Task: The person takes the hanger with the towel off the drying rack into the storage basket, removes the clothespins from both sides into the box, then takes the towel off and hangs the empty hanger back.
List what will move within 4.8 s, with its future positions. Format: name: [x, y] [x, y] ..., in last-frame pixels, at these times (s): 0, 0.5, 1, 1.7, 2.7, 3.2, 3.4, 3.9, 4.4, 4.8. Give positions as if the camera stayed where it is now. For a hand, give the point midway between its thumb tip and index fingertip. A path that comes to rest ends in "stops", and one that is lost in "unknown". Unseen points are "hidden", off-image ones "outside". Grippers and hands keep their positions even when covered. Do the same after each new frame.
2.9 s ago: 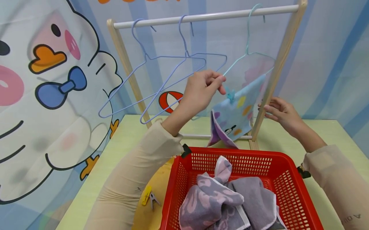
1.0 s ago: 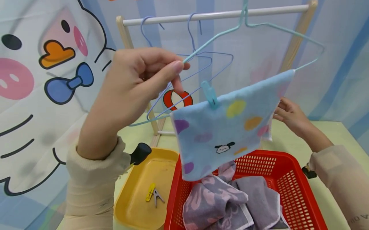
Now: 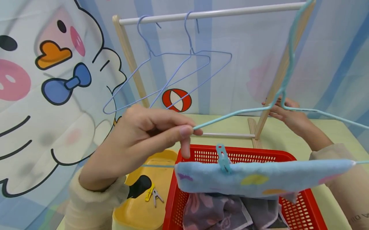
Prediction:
mint green wire hanger: [278, 102] [273, 118] [259, 130] [235, 131] [226, 136] [222, 143] stops
blue polka-dot towel: [257, 178] [257, 191] [248, 199] [237, 197] stops
teal clothespin: [223, 158] [223, 171] [220, 176] [213, 171] [215, 174] stops
left hand: [191, 133] [193, 141] [194, 150] [193, 149] [197, 152] [196, 154] [196, 155] [199, 153] [209, 158] [214, 161]
right hand: [263, 107] [267, 108] [282, 125] [298, 162] [296, 183] stops

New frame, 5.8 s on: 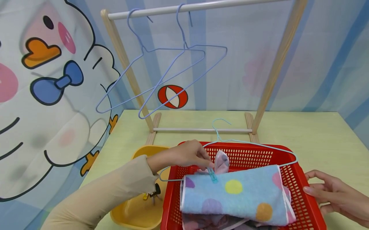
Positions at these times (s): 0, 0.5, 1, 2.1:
teal clothespin: [212, 174] [212, 176] [212, 175] [207, 164]
left hand: [210, 163] [208, 165] [207, 163] [203, 155]

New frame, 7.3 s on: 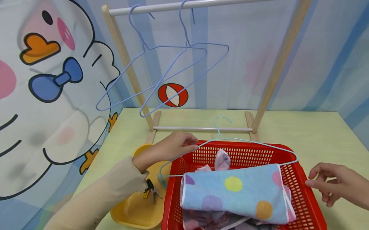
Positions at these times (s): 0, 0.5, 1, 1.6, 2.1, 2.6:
blue polka-dot towel: [235, 193] [235, 193] [235, 194] [235, 194] [236, 188] [238, 180]
right hand: [296, 174] [270, 165] [246, 166] [245, 167] [249, 162] [252, 153]

